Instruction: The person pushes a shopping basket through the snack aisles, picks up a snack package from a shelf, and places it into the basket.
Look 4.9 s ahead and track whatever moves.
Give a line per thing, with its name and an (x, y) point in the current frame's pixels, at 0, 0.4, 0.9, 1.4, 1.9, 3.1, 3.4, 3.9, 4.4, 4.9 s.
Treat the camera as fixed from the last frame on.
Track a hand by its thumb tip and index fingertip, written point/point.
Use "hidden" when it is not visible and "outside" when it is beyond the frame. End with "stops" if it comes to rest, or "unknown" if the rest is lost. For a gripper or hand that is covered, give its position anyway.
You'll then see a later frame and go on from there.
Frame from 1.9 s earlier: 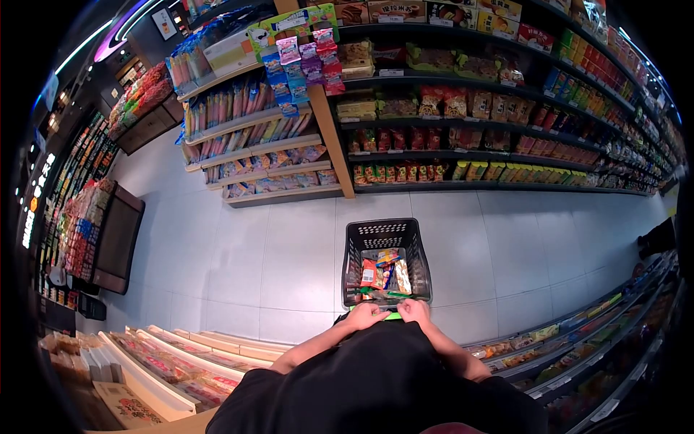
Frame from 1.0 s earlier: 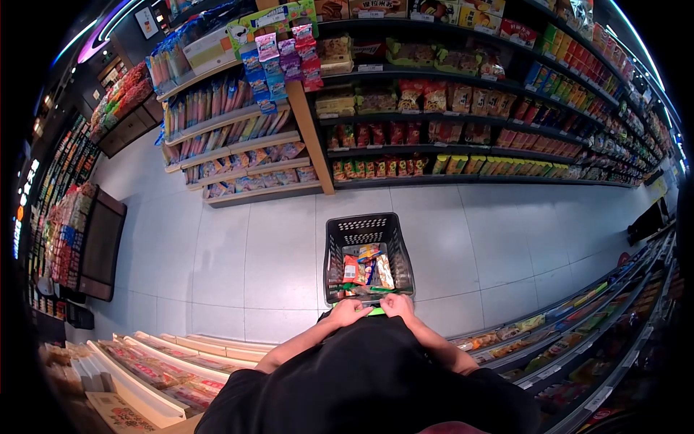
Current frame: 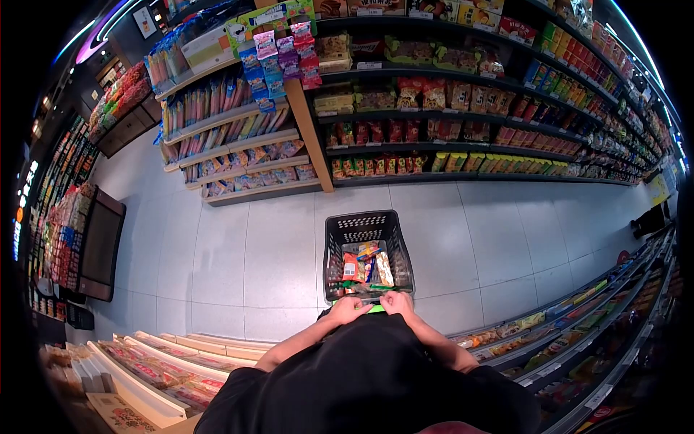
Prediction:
black shopping basket with green handle: (367, 257) (367, 257) (367, 257) (367, 264) (366, 263) (383, 235) (382, 220) (375, 207) (360, 201) (343, 206)
left hand: (371, 307)/(358, 311) (370, 307)/(358, 310) (370, 307)/(358, 310) (370, 311)/(358, 314) (366, 303)/(355, 306) (388, 262)/(374, 269) (394, 239)/(382, 247) (396, 219)/(388, 223) (399, 194)/(394, 201) (399, 164)/(394, 175)
right hand: (381, 299)/(387, 301) (381, 298)/(387, 300) (381, 297)/(387, 300) (380, 303)/(386, 306) (377, 297)/(383, 300) (397, 261)/(402, 266) (402, 234)/(407, 238) (400, 209)/(408, 210) (398, 175)/(401, 174) (386, 152)/(388, 155)

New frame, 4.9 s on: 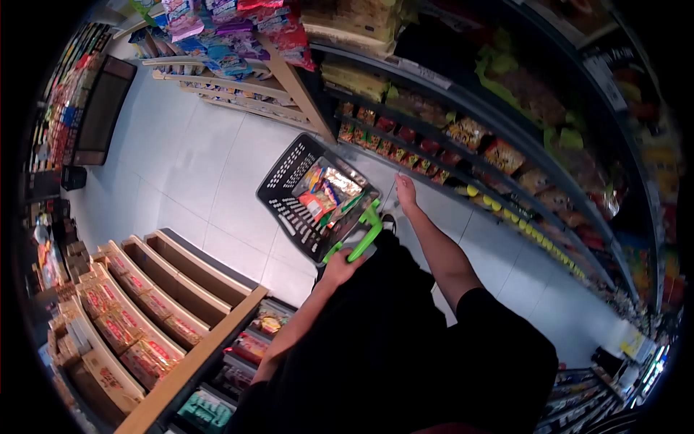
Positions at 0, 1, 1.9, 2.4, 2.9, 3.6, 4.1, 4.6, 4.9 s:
black shopping basket with green handle: (319, 197) (318, 195) (309, 202) (303, 209) (303, 209) (303, 209) (303, 209) (310, 201) (309, 202)
red snack bag: (407, 133) (408, 136) (324, 195) (321, 188) (356, 193) (315, 191) (333, 193) (346, 222) (332, 234)
left hand: (364, 259)/(355, 260) (369, 249)/(358, 253) (365, 240)/(354, 248) (318, 242)/(326, 242) (315, 263)/(311, 244) (278, 272)/(306, 258) (295, 252)/(301, 246) (322, 236)/(327, 237) (333, 235)/(338, 243)
right hand: (394, 178)/(396, 179) (400, 149)/(403, 135) (320, 203)/(317, 198) (326, 194)/(319, 200) (306, 214)/(307, 216) (271, 260)/(268, 247) (320, 233)/(331, 225) (351, 226)/(362, 227) (346, 227)/(360, 227)

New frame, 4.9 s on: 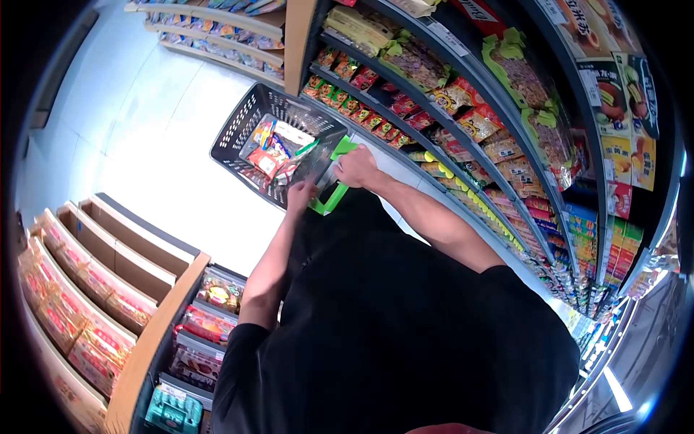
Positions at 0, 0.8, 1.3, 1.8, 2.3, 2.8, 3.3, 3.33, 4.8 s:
black shopping basket with green handle: (279, 146) (279, 142) (291, 155) (307, 207) (299, 233) (299, 243) (296, 248) (296, 249) (291, 252)
left hand: (312, 179)/(315, 189) (327, 184)/(320, 194) (318, 218)/(313, 217) (304, 289)/(291, 286) (282, 312)/(272, 307) (272, 315)/(261, 309) (265, 315)/(254, 307) (265, 316)/(254, 307) (263, 320)/(252, 313)
right hand: (336, 168)/(347, 170) (322, 173)/(334, 178) (327, 214)/(332, 218) (309, 289)/(314, 290) (287, 313)/(292, 312) (278, 312)/(282, 315) (269, 319)/(274, 320) stops

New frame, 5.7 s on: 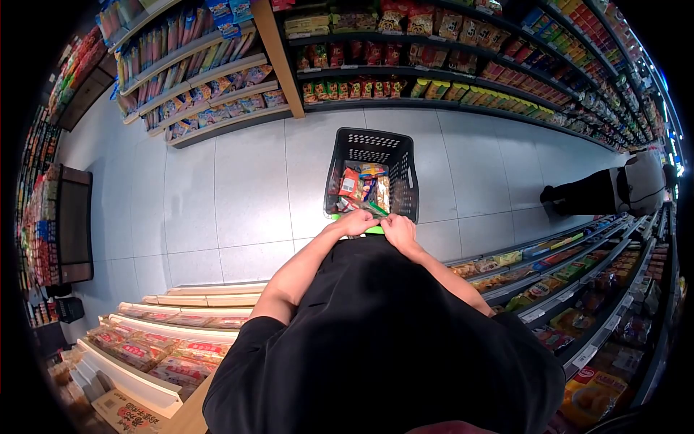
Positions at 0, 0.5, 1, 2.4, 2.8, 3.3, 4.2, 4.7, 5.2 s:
black shopping basket with green handle: (372, 177) (371, 177) (371, 177) (370, 177) (371, 176) (370, 177) (371, 176) (380, 173) (407, 179)
left hand: (378, 220)/(365, 227) (378, 221)/(365, 227) (378, 220)/(365, 227) (378, 220)/(365, 228) (378, 220)/(365, 228) (378, 220)/(365, 227) (373, 222)/(369, 224) (382, 222)/(378, 225) (402, 227)/(393, 228)
right hand: (384, 220)/(389, 224) (383, 220)/(388, 224) (383, 220)/(388, 224) (384, 219)/(388, 224) (384, 219)/(389, 224) (383, 220)/(388, 224) (380, 219)/(385, 225) (389, 220)/(395, 228) (405, 226)/(410, 237)

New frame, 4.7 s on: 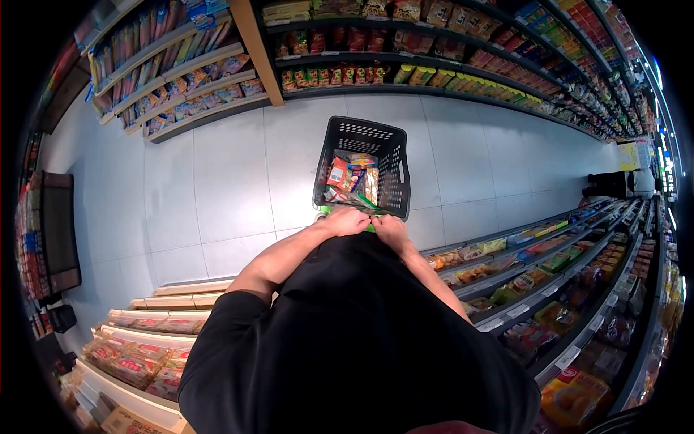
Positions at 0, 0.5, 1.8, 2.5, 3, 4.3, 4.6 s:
black shopping basket with green handle: (362, 169) (390, 174) (415, 166) (409, 167) (412, 164) (408, 151) (404, 151)
left hand: (365, 221)/(360, 224) (385, 225)/(376, 226) (401, 210)/(394, 211) (400, 211)/(393, 211) (403, 208)/(396, 208) (412, 198)/(404, 200) (413, 193)/(406, 195)
right hand: (372, 218)/(378, 225) (389, 223)/(394, 234) (410, 207)/(410, 216) (408, 209)/(410, 217) (412, 206)/(413, 212) (420, 194)/(426, 201) (420, 191)/(426, 196)

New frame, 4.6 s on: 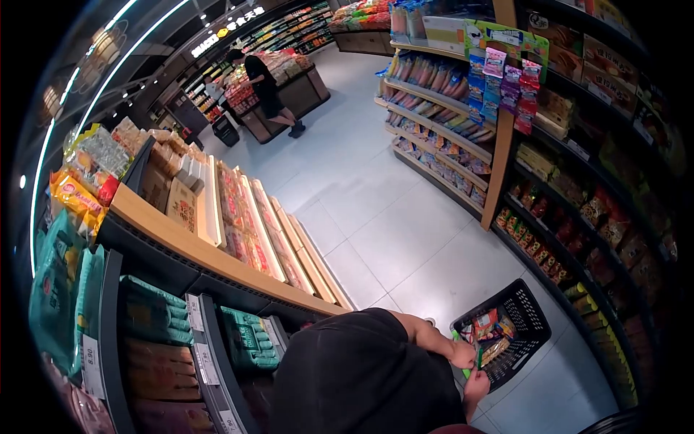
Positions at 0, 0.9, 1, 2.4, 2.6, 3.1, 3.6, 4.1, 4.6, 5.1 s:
black shopping basket with green handle: (500, 334) (535, 303) (539, 300) (574, 297) (582, 307) (602, 348) (611, 368) (615, 380) (614, 423) (602, 428)
left hand: (470, 365)/(466, 362) (508, 318)/(513, 316) (513, 314)/(518, 312) (556, 318)/(567, 308) (555, 329)/(574, 317) (577, 341)/(590, 340) (595, 358)/(600, 365) (596, 367)/(599, 379) (608, 406)/(610, 409) (609, 391)/(604, 404)

